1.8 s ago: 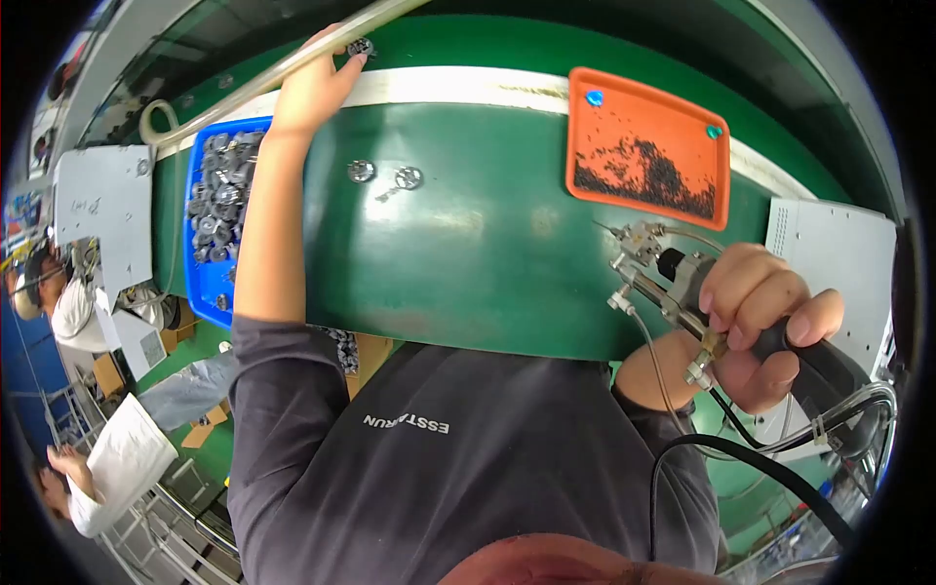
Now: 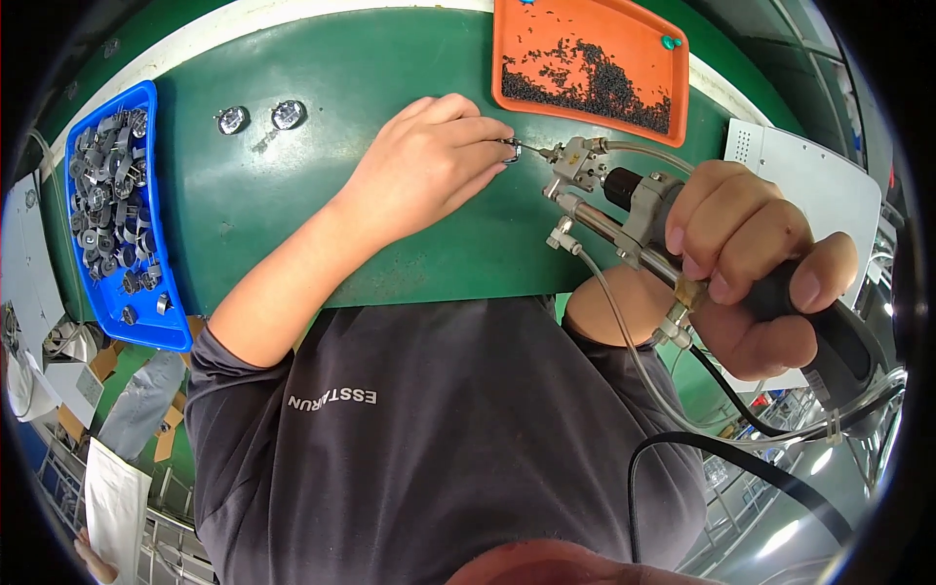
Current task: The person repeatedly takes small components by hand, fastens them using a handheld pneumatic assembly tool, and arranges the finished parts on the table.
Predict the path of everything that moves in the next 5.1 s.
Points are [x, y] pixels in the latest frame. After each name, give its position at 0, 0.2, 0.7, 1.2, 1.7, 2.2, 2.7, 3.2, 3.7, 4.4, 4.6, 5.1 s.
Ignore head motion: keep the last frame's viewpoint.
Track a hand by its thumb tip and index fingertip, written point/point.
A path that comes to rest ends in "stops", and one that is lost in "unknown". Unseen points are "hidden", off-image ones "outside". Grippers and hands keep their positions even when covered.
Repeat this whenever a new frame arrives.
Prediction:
pneumatic screwdriver: [655, 208] [656, 204] [674, 219] [696, 228] [640, 222] [632, 225] [703, 255] [698, 230] [712, 228] [712, 243] [701, 257] [747, 292]
small round metal component: hidden [514, 149] [515, 151] [511, 148] [513, 151] [525, 147] [221, 113] hidden hidden hidden hidden hidden
small round metal component: hidden hidden hidden hidden hidden hidden hidden [129, 20] outside [480, 150] stops
right hand: [792, 391]/[805, 300] [796, 386]/[805, 299] [810, 363]/[819, 289] [825, 397]/[837, 320] [783, 414]/[795, 325] [741, 356]/[758, 271] [798, 400]/[825, 326] [795, 354]/[815, 286] [791, 363]/[824, 291] [820, 425]/[859, 346] [806, 452]/[839, 384] [807, 465]/[851, 405]

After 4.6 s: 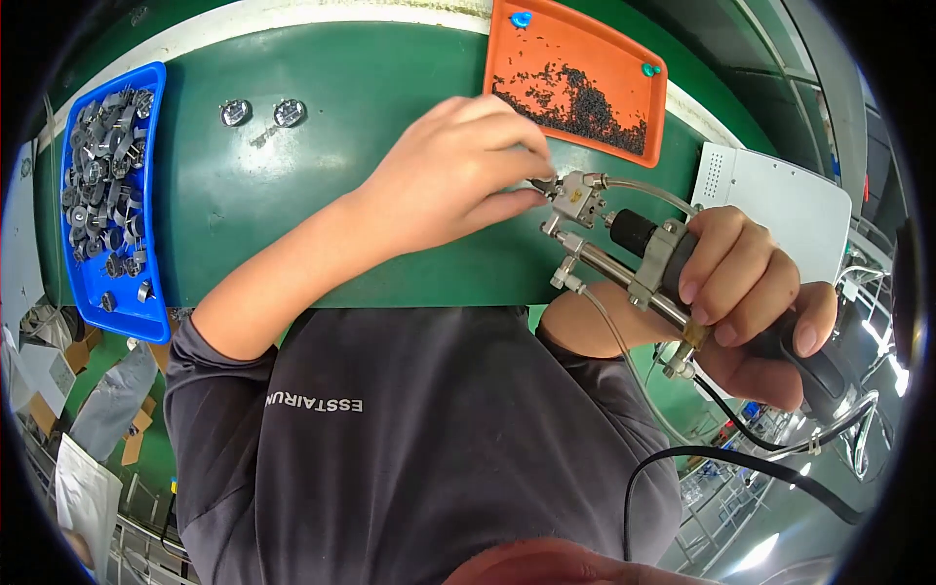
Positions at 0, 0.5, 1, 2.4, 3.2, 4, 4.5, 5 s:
pneumatic screwdriver: [667, 252] [712, 285] [690, 261] [699, 275] [695, 239] [640, 213] [623, 209] [602, 198]
small round metal component: [465, 162] [463, 164] [463, 164] hidden [483, 162] stops
left hand: [519, 199]/[538, 167] [518, 116]/[526, 97] [447, 179]/[453, 158] [546, 196]/[560, 182] [464, 192]/[462, 173] [473, 184]/[477, 170] stops
right hand: [783, 425]/[806, 351] [787, 442]/[823, 379] [784, 400]/[809, 330] [768, 436]/[806, 365] [796, 371]/[809, 302] [793, 369]/[791, 275] [779, 375]/[777, 277] [744, 302]/[742, 240]

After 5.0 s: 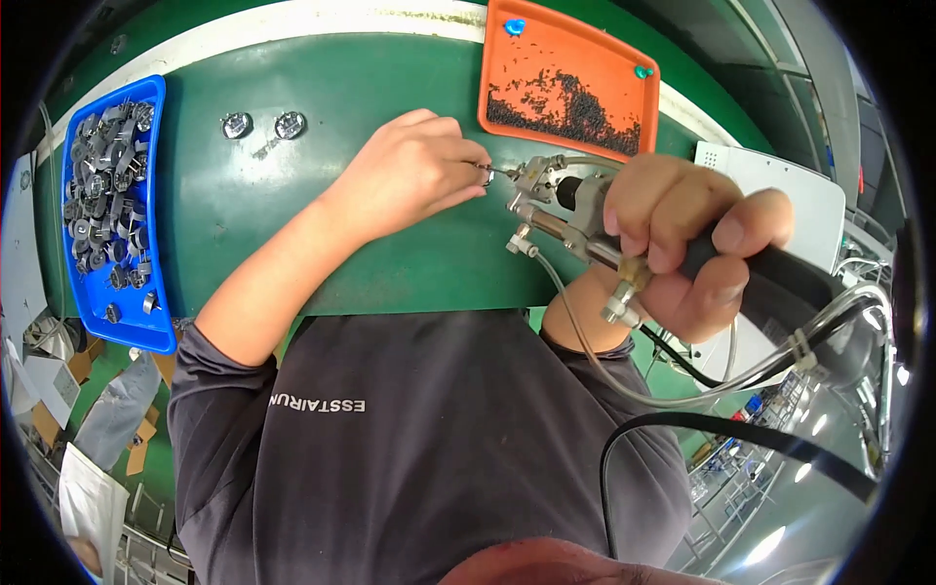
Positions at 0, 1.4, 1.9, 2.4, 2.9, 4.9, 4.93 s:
pneumatic screwdriver: [600, 205] [686, 239] [703, 245] [671, 227] [655, 241] [672, 236] [670, 232]
small round metal component: [484, 174] [488, 177] [488, 177] [488, 177] [490, 180] [90, 244] [91, 242]
small round metal component: [117, 44] [117, 44] outside [346, 5] [402, 87] stops
left hand: [476, 189]/[472, 174] [500, 64]/[517, 26] outside [439, 157]/[461, 133] [474, 193]/[480, 179] [107, 199]/[95, 200] [104, 202]/[92, 205]
right hand: [740, 304]/[738, 243] [778, 367]/[785, 311] [798, 375]/[817, 311] [792, 372]/[804, 299] [775, 393]/[784, 318] [781, 385]/[798, 310] [784, 386]/[802, 310]

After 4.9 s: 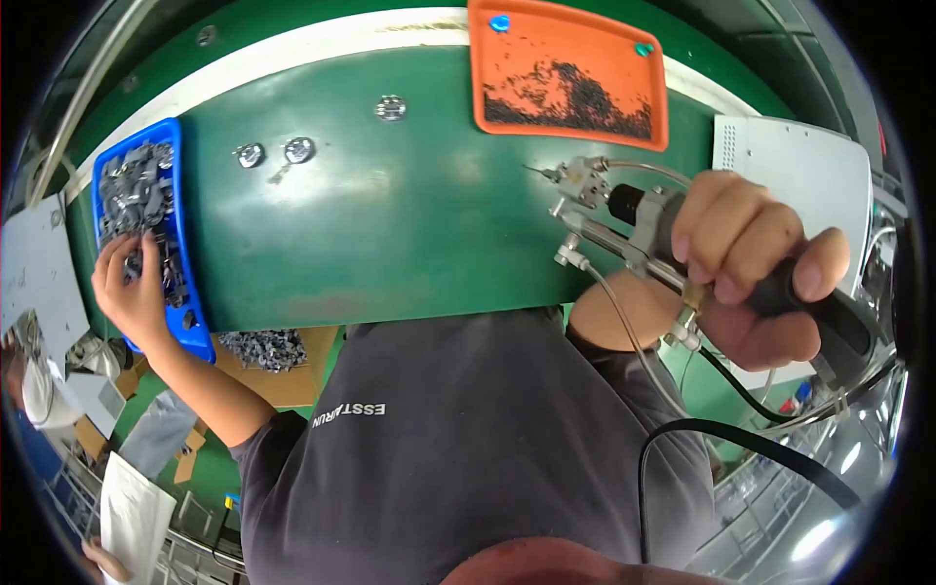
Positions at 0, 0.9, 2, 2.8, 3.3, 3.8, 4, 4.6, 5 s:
pneumatic screwdriver: [658, 221] [703, 264] [658, 226] [662, 228] [666, 252] [665, 229] [675, 236] [661, 225] [613, 213]
small round metal component: [389, 108] [389, 108] [389, 108] [389, 108] [428, 136] [464, 164] [464, 163] [496, 181] [494, 182]
small round metal component: hidden hidden [260, 10] [368, 93] stops
left hand: [145, 224]/[134, 227] [519, 126]/[539, 103] [436, 137]/[435, 102] [387, 111]/[402, 72] [521, 192]/[534, 177] [468, 188]/[469, 157] [463, 185]/[459, 156] [485, 198]/[486, 188] [485, 200]/[485, 189]
right hand: [798, 385]/[810, 295] [791, 431]/[823, 351] [771, 376]/[786, 298] [803, 388]/[819, 297] [791, 438]/[817, 362] [794, 392]/[784, 305] [807, 402]/[802, 312] [815, 399]/[799, 293] [793, 393]/[765, 277]

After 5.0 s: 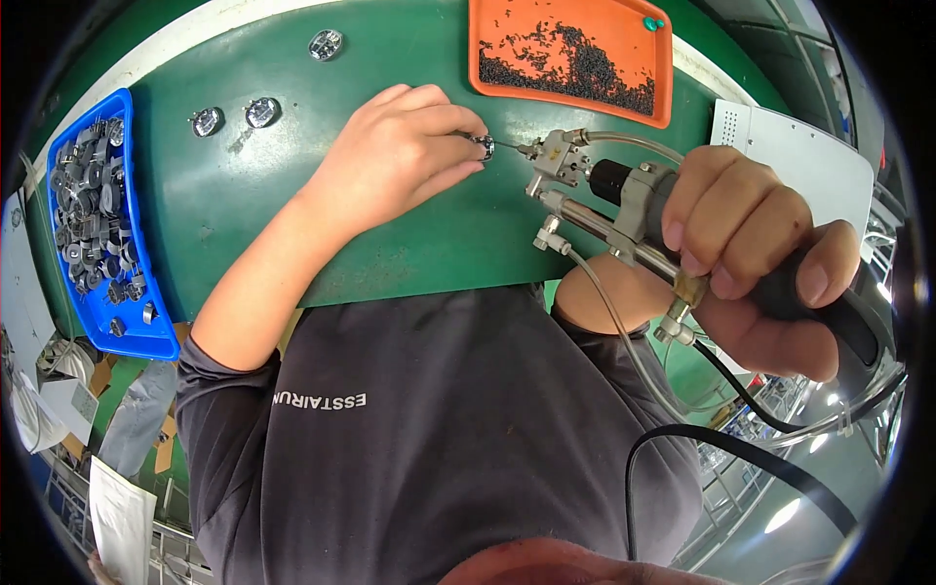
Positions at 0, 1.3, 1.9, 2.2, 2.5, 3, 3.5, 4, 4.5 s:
pneumatic screwdriver: [646, 199] [694, 220] [628, 216] [616, 216] [599, 210] [705, 261] [704, 244] [692, 202] [660, 201]
small round metal component: [484, 146] [486, 146] [491, 143] [491, 147] [486, 142] [295, 107] hidden hidden hidden
small round metal component: hidden hidden hidden hidden hidden outside outside [430, 19] [484, 141]
left hand: [468, 166]/[469, 153] [465, 161]/[477, 147] [469, 160]/[475, 145] [468, 162]/[474, 147] [469, 158]/[473, 144] [282, 131]/[273, 120] outside [413, 45]/[420, 30] [464, 156]/[469, 140]
right hand: [813, 413]/[818, 308] [835, 403]/[862, 317] [794, 426]/[803, 324] [782, 424]/[787, 319] [767, 405]/[765, 305] [799, 418]/[820, 344] [794, 401]/[817, 319] [804, 397]/[833, 304] [797, 407]/[810, 310]

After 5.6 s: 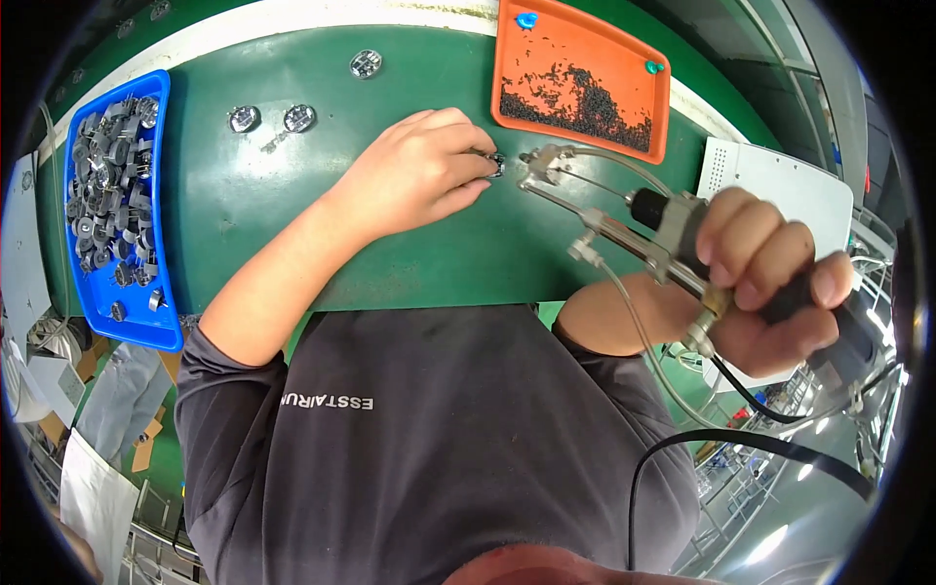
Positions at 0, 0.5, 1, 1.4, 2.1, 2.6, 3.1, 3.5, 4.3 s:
pneumatic screwdriver: [683, 228] [654, 224] [679, 257] [698, 246] [641, 230] [624, 222] [615, 243] [678, 249] [682, 221]
small round metal component: [366, 63] [366, 63] [366, 63] [366, 63] [366, 63] [366, 63] [366, 63] [366, 63] [445, 125]
small round metal component: [496, 164] [508, 172] [513, 172] [518, 172] [511, 172] [512, 172] [503, 176] [113, 149] hidden
left hand: [480, 181]/[483, 169] [486, 186]/[493, 172] [526, 166]/[538, 151] [490, 189]/[488, 174] [486, 185]/[495, 172] [489, 186]/[496, 172] [489, 193]/[490, 180] [148, 133]/[135, 133] [437, 147]/[432, 127]
right hand: [822, 354]/[828, 283] [798, 367]/[790, 287] [776, 417]/[796, 344] [788, 389]/[796, 313] [778, 390]/[780, 305] [762, 387]/[759, 298] [728, 378]/[737, 298] [759, 384]/[783, 307] [780, 376]/[796, 291]

